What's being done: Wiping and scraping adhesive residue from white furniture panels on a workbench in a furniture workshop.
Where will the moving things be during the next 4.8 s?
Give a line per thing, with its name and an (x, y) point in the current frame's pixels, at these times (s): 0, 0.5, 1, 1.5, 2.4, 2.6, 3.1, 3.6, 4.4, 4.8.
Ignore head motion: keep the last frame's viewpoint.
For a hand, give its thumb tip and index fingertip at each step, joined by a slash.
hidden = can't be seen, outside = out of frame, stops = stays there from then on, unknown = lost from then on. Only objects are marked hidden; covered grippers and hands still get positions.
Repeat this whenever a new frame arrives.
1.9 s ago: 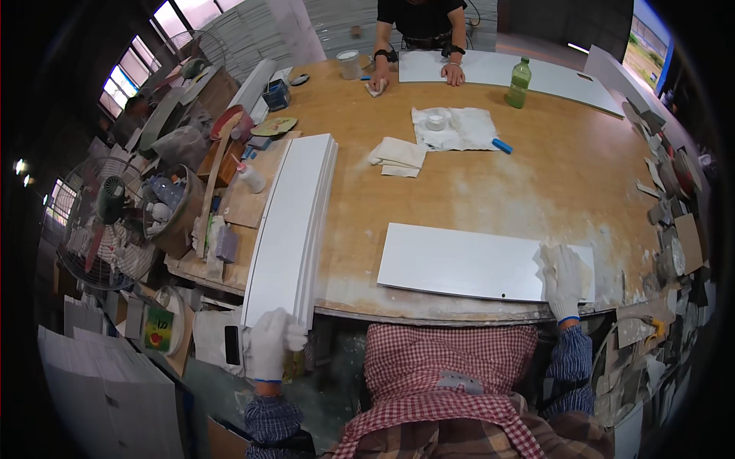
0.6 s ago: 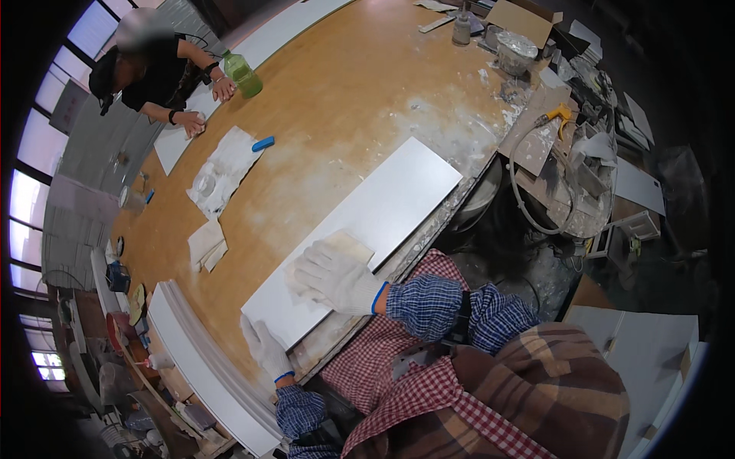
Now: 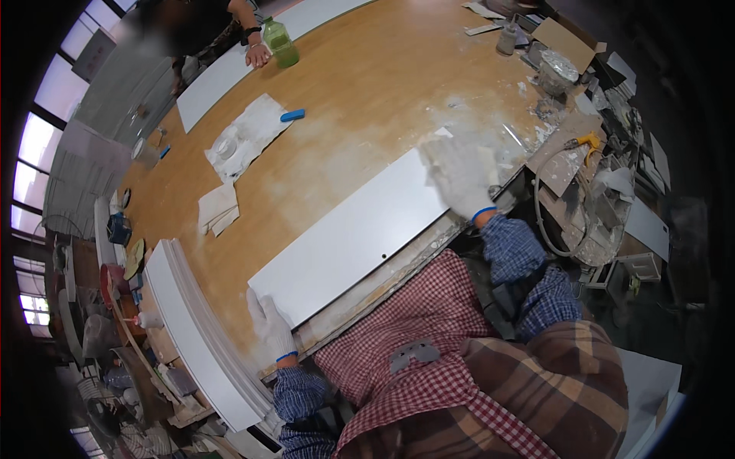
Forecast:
beige wiping cloth: (455, 166) (450, 168) (360, 233) (386, 198) (313, 279) (406, 189) (296, 281) (455, 147) (454, 147) (304, 288)
white grooved furniture panel: (354, 238) (366, 225) (372, 224) (372, 225) (374, 224) (366, 225) (374, 222) (371, 224) (369, 227) (375, 226)
right hand: (431, 175)/(429, 153) (427, 186)/(424, 164) (351, 266)/(341, 241) (364, 221)/(359, 202) (310, 305)/(293, 289) (396, 211)/(381, 188) (293, 310)/(273, 293) (436, 157)/(433, 133) (428, 161)/(421, 141) (302, 311)/(284, 293)

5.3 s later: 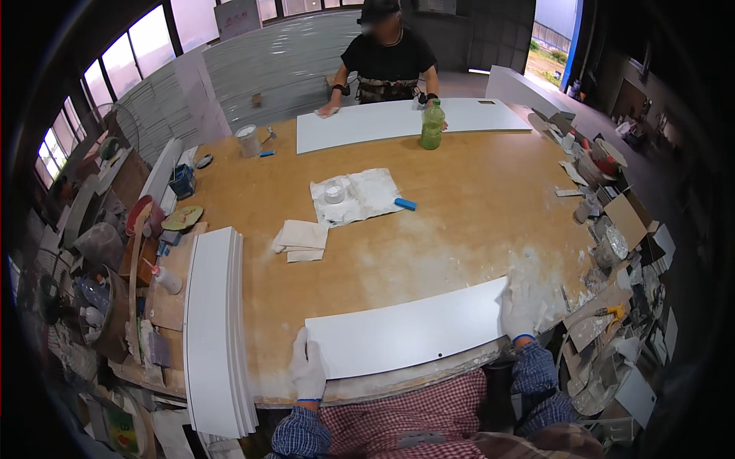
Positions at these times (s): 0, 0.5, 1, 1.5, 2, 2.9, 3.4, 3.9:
beige wiping cloth: (524, 298) (360, 349) (476, 307) (472, 307) (473, 309) (465, 313) (460, 312) (463, 304)
left hand: (309, 345)/(301, 334) (312, 346)/(304, 335) (418, 444)/(427, 416) outside (455, 447)/(469, 428) (427, 309)/(422, 308) stops
right hand: (497, 297)/(507, 279) (347, 369)/(339, 343) (462, 322)/(468, 299) (459, 320)/(468, 302) (463, 320)/(472, 301) (461, 324)/(464, 296) (459, 323)/(463, 298) (448, 316)/(450, 294)

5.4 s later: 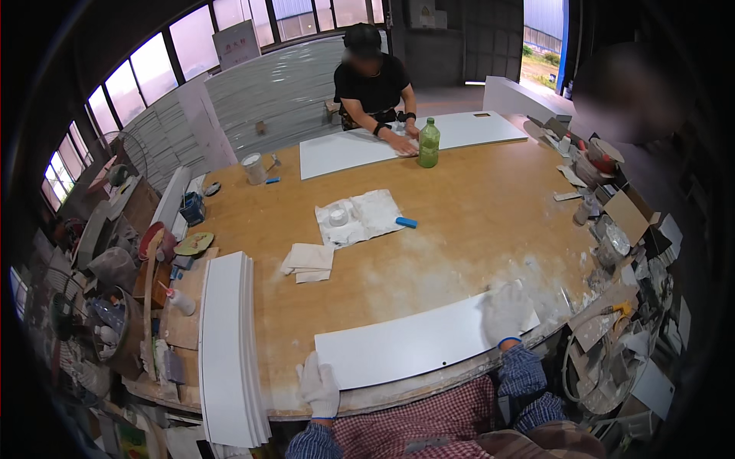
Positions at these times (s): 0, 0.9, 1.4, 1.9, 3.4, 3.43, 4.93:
beige wiping cloth: (510, 310) (381, 353) (403, 356) (373, 341) (415, 337) (416, 338) (336, 351)
left hand: (329, 364)/(323, 351) (350, 349)/(352, 335) (420, 395)/(396, 350) (390, 361)/(379, 332) (433, 360)/(421, 336) (436, 360)/(424, 335) (367, 371)/(345, 338)
right hand: (490, 303)/(501, 287) (406, 324)/(374, 326) (416, 330)/(390, 331) (435, 308)/(438, 297) (428, 320)/(432, 312) (433, 317)/(436, 309) (436, 315)/(438, 309)

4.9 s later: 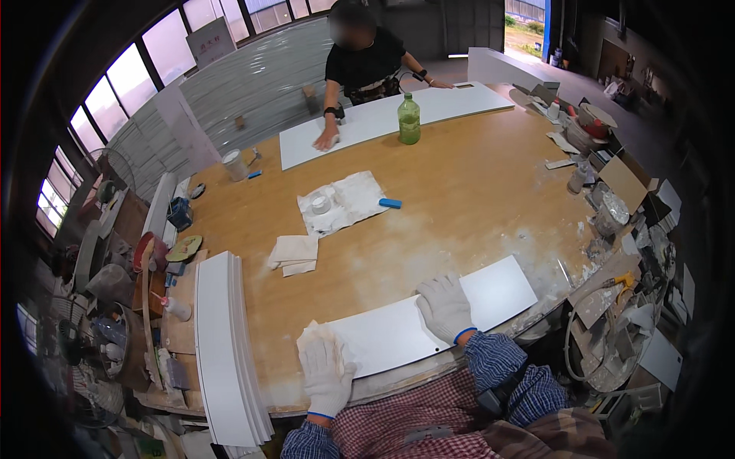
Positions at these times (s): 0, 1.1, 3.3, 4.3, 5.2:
beige wiping cloth: (323, 347) (365, 337) (370, 324) (314, 334) (386, 321)
left hand: (357, 364)/(330, 333) (394, 361)/(377, 326) (391, 347)/(376, 318) (350, 349)/(333, 321) (406, 341)/(389, 313)

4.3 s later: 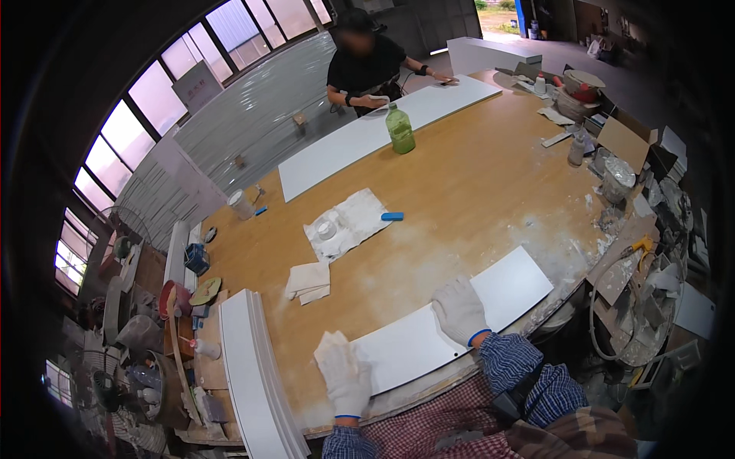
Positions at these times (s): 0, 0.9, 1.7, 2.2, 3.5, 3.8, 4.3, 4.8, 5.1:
beige wiping cloth: (338, 356) (406, 333) (329, 389) (315, 420) (420, 332) (325, 377) (427, 328) (403, 349) (440, 316)
white grooved furniture panel: (436, 330) (439, 329) (442, 347) (439, 350) (421, 339) (425, 338) (427, 337) stops
left hand: (374, 365)/(353, 340) (428, 350)/(407, 325) (348, 397)/(332, 390) (324, 429)/(322, 424) (441, 350)/(424, 328) (346, 381)/(326, 363) (442, 355)/(426, 332) (374, 366)/(388, 355) (329, 370)/(311, 366)
right hand: (434, 308)/(437, 304) (433, 306)/(435, 302) (437, 324)/(438, 306) (490, 351)/(467, 339) (444, 308)/(434, 295) (444, 308)/(434, 296) (455, 291)/(448, 281) (405, 353)/(400, 341) (425, 339)/(423, 319)

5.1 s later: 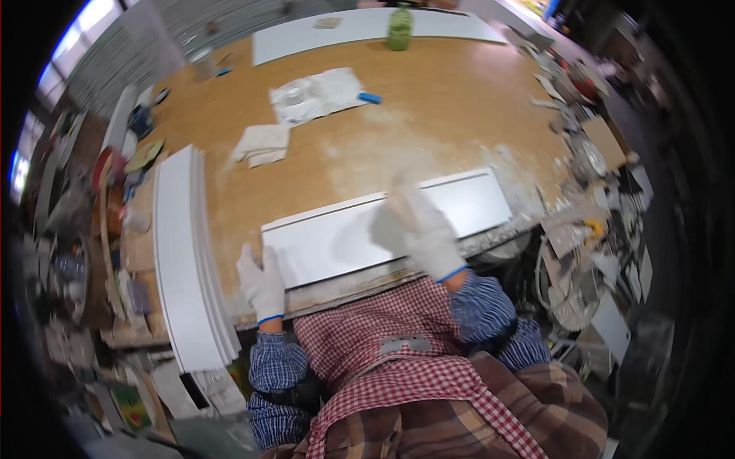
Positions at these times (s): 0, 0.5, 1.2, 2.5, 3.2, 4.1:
beige wiping cloth: (411, 204) (405, 199) (407, 206) (274, 260) (526, 191) (493, 193)
white grooved furniture panel: (390, 229) (401, 225) (403, 222) (380, 231) (380, 236) (179, 272)
left hand: (272, 248)/(250, 243) (269, 239)/(260, 240) (259, 241)/(257, 246) (249, 236)/(267, 239) (280, 249)/(299, 249) (183, 374)/(187, 349)
right hand: (391, 225)/(392, 203) (390, 218)/(386, 199) (387, 223)/(391, 200) (266, 281)/(260, 247) (529, 200)/(529, 193) (500, 196)/(493, 188)

